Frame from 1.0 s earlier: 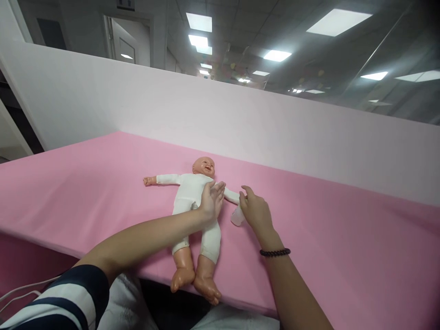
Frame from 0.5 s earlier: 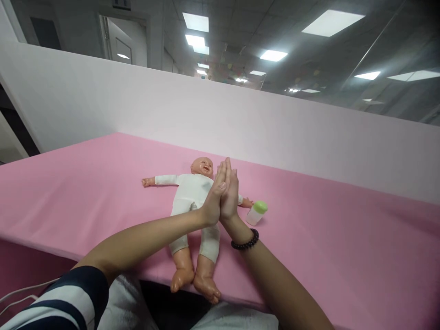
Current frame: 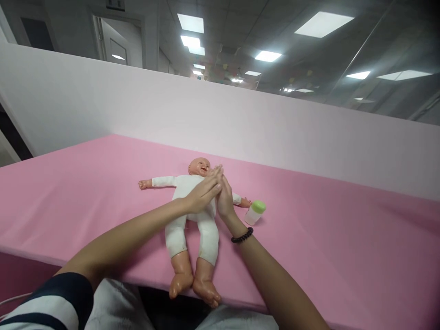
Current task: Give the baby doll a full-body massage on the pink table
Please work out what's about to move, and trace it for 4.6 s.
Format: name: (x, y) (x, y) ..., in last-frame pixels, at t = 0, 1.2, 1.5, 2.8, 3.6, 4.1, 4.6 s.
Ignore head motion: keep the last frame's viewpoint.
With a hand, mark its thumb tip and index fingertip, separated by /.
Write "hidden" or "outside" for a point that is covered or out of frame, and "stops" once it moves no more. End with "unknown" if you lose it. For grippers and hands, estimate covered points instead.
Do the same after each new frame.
baby doll in white bodysuit: (190, 189) (193, 202) stops
left hand: (221, 184)/(228, 171) (192, 192)/(197, 191) (193, 195)/(197, 184) (193, 193)/(199, 190) (193, 194)/(200, 186) (195, 194)/(196, 182) (193, 196)/(201, 192)
right hand: (216, 176)/(212, 164) (195, 195)/(192, 186) (193, 194)/(197, 181) (199, 197)/(198, 188) (199, 196)/(201, 185) (198, 195)/(208, 185) (197, 198)/(195, 187)

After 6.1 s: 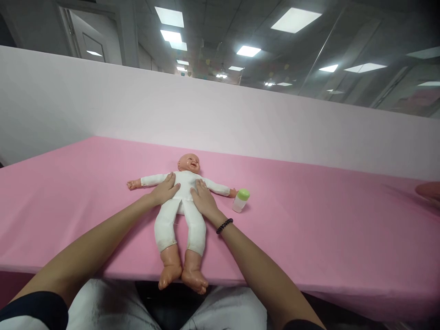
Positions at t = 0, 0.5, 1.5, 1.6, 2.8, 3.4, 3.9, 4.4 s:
left hand: (179, 184)/(176, 176) (173, 180)/(169, 186) (166, 176)/(164, 178) (167, 177)/(164, 180) (153, 169)/(155, 172) (142, 172)/(136, 174) (160, 165)/(156, 159) (180, 187)/(187, 183)
right hand: (191, 189)/(196, 180) (198, 186)/(194, 191) (210, 186)/(210, 185) (211, 185)/(209, 185) (227, 179)/(219, 180) unknown

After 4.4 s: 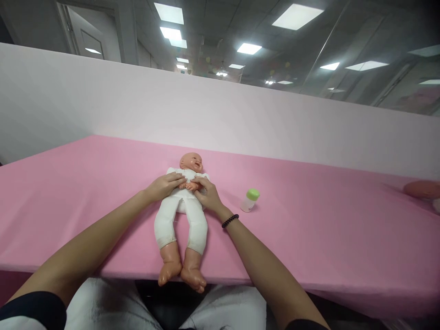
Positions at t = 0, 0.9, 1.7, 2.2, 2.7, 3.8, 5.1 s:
left hand: (179, 185)/(186, 182) (148, 164)/(143, 166) (179, 181)/(181, 174) (146, 164)/(144, 165) (173, 177)/(174, 169) (149, 166)/(143, 164) (155, 168)/(149, 163)
right hand: (194, 190)/(190, 183) (235, 177)/(236, 174) (196, 188)/(191, 178) (236, 178)/(237, 177) (218, 175)/(220, 168) unknown

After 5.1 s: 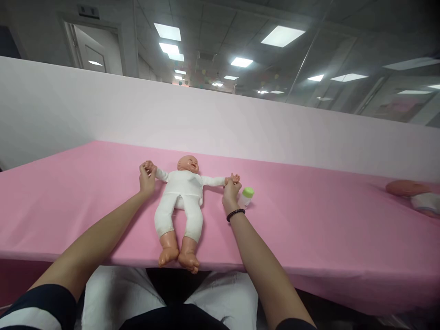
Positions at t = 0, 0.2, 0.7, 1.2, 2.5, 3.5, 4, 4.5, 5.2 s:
left hand: (155, 170)/(150, 166) (176, 182)/(179, 176) (164, 172)/(161, 167) (152, 168)/(146, 167) (148, 168)/(144, 168) (150, 165)/(147, 165) unknown

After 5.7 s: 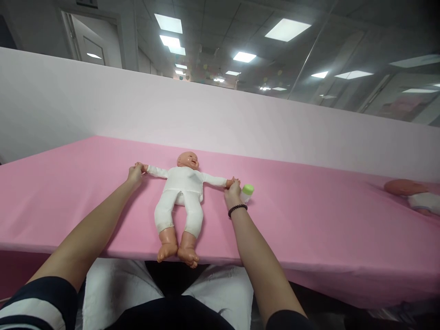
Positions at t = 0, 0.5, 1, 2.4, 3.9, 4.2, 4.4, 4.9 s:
right hand: (233, 179)/(233, 179) (230, 182)/(232, 180) (231, 183)/(232, 180) (231, 182)/(233, 181) (229, 181)/(232, 181) (228, 179)/(231, 178) (227, 178)/(231, 175) (214, 162)/(215, 161)

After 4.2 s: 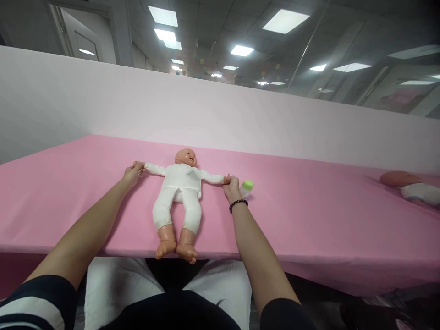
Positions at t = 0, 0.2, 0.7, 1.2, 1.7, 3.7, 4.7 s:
left hand: (145, 164)/(141, 166) (147, 165)/(142, 166) (164, 155)/(162, 155) (166, 158)/(163, 160) (160, 182)/(158, 185) (160, 186)/(158, 190) (169, 157)/(166, 161)
right hand: (227, 175)/(229, 174) (225, 174)/(229, 171) (212, 158)/(213, 158) (207, 162)/(208, 165) (213, 184)/(217, 181) (215, 196)/(210, 195) (210, 163)/(210, 166)

